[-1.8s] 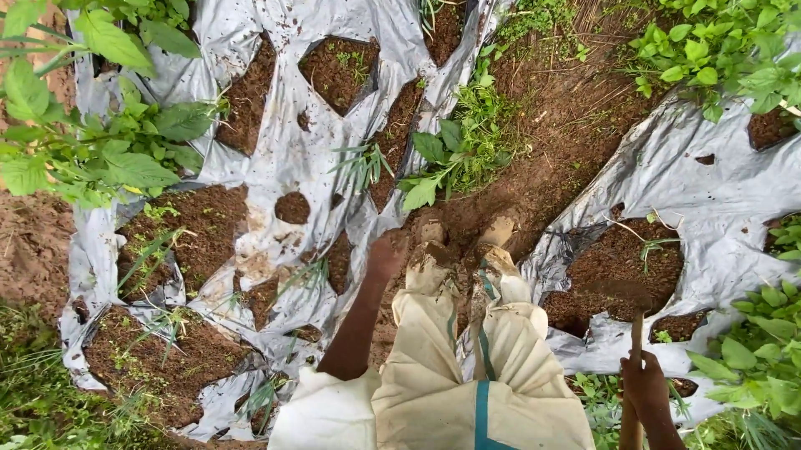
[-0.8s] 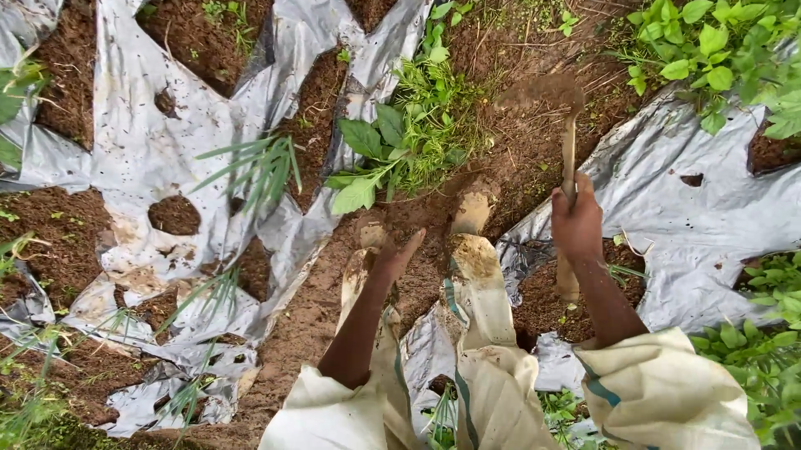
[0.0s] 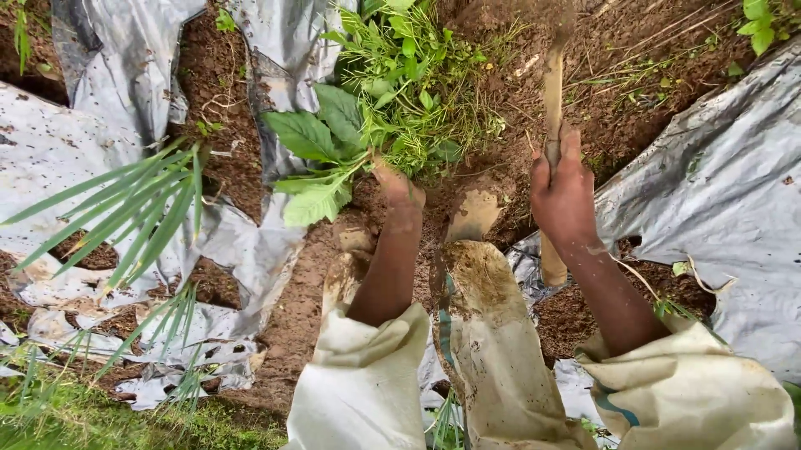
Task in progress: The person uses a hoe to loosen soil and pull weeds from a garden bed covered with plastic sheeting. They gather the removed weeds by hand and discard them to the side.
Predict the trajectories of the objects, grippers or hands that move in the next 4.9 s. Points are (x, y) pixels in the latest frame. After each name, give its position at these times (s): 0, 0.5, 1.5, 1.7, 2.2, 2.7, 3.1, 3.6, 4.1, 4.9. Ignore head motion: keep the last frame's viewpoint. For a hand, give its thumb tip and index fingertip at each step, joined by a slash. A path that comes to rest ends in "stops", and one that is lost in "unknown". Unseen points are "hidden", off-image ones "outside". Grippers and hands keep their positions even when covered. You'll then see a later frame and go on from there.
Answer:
small hoe with wooden handle: (553, 131) (558, 139) (527, 213) (545, 258) outside hidden hidden hidden outside outside
bunch of leafy green weeds: (382, 106) (416, 101) (428, 109) (430, 126) (373, 265) hidden hidden outside outside outside
left hand: (381, 156)/(379, 167) (403, 108)/(412, 127) (409, 105)/(421, 120) (408, 139)/(420, 147) (255, 441)/(332, 302) unknown
right hand: (542, 163)/(559, 128) (548, 165)/(562, 142) (512, 231)/(533, 207) (523, 283)/(536, 261) outside unknown

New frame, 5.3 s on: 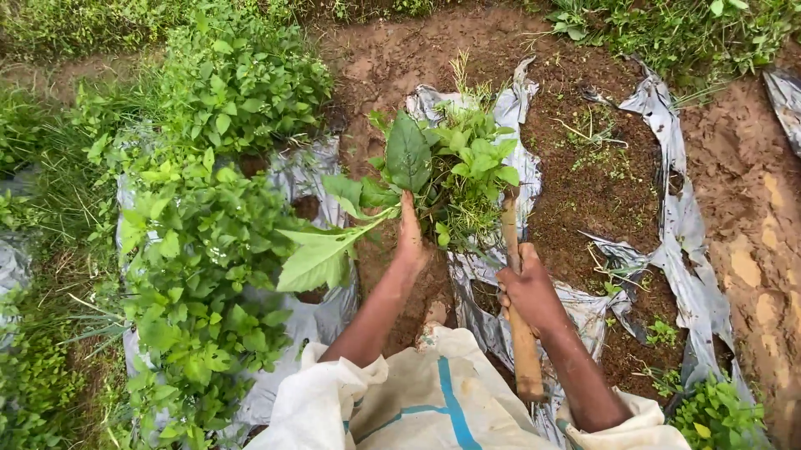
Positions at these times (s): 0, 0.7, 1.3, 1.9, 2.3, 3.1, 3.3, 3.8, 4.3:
small hoe with wooden handle: (512, 256) (391, 111) outside outside outside outside outside outside outside
bunch of leafy green weeds: (423, 181) (313, 92) outside outside outside outside outside outside outside
left hand: (400, 191)/(405, 193) (285, 79)/(297, 102) outside outside outside outside outside outside outside
right hand: (504, 272)/(504, 257) (376, 120)/(392, 110) outside outside outside outside outside outside outside

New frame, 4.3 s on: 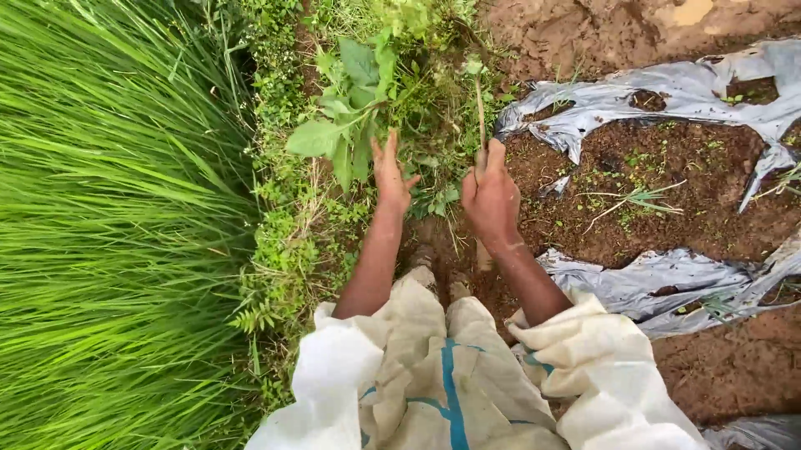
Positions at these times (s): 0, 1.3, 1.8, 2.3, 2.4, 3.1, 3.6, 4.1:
small hoe with wooden handle: (482, 156) (465, 233) (454, 237) (460, 235) (460, 234) (532, 291) (548, 380) (518, 400)
left hand: (392, 129)/(378, 138) (426, 140)/(430, 128) (414, 145)/(416, 141) (403, 149)/(403, 147) (401, 150)/(401, 148) (377, 135)/(380, 138) (329, 112)/(354, 104) (331, 268)/(330, 272)
right hand: (476, 175)/(489, 146) (455, 254)/(459, 231) (444, 253)/(451, 233) (446, 246)/(453, 231) (446, 245)/(453, 231) (517, 294)/(525, 285) (530, 380)/(524, 390) (506, 405)/(497, 410)

